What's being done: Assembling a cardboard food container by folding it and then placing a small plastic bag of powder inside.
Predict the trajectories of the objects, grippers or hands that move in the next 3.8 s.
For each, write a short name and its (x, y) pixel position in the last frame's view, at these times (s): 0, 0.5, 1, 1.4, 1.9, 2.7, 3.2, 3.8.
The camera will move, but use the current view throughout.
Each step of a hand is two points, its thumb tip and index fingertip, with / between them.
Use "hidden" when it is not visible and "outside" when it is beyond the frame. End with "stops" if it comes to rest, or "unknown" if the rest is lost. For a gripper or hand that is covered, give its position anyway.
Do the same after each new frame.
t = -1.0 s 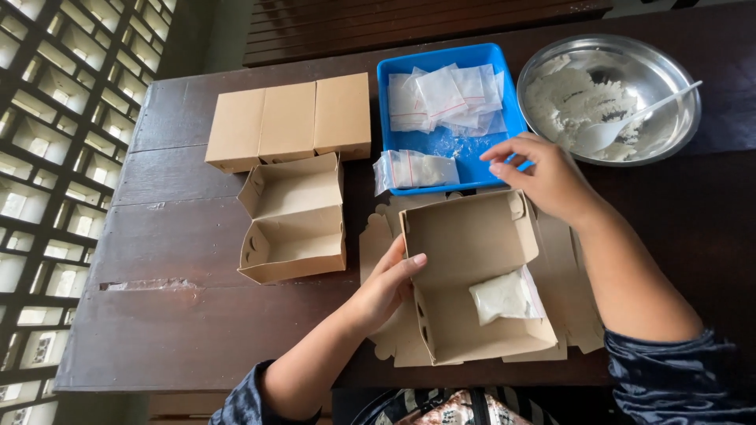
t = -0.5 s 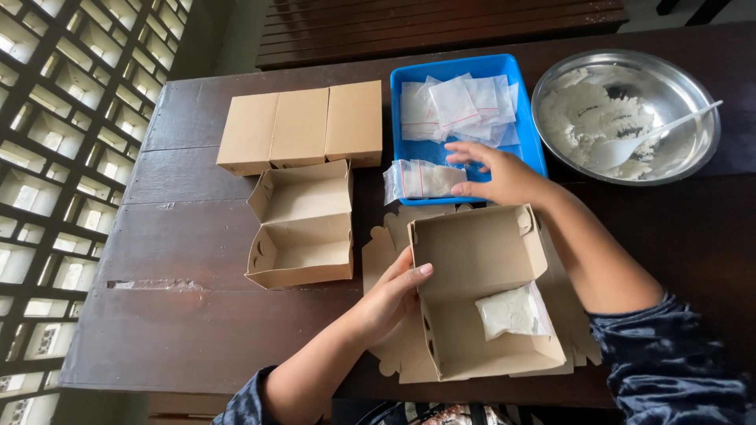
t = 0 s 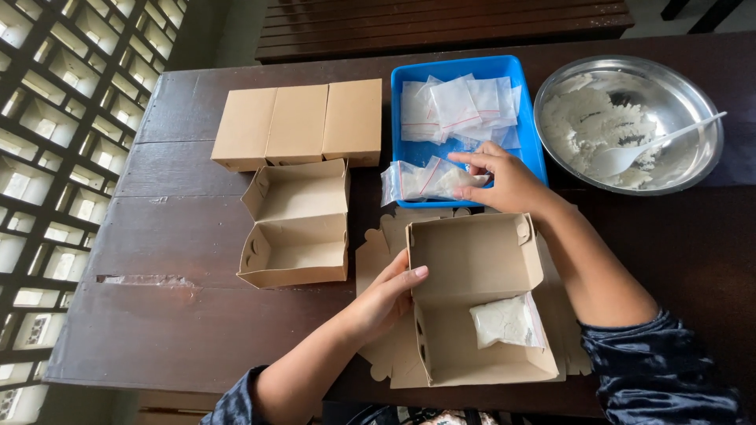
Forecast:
open cardboard food container: (480, 299) (476, 296) (458, 261) (444, 242) (435, 241) (446, 243) (484, 244) (488, 243)
small plastic bag of powder: (452, 179) (481, 158) (573, 155) (496, 237) (458, 267) (473, 258) (496, 272) (495, 272)
left hand: (424, 269)/(430, 240) (418, 266)/(427, 238) (397, 244)/(409, 233) (386, 241)/(400, 215) (384, 237)/(397, 216) (396, 246)/(404, 221) (431, 218)/(450, 206) (422, 230)/(423, 192)
right hand: (457, 194)/(455, 161) (476, 166)/(486, 148) (573, 153)/(591, 125) (509, 227)/(504, 215) (473, 259)/(460, 262) (516, 225)/(511, 226) (536, 237)/(528, 214) (553, 244)/(540, 208)

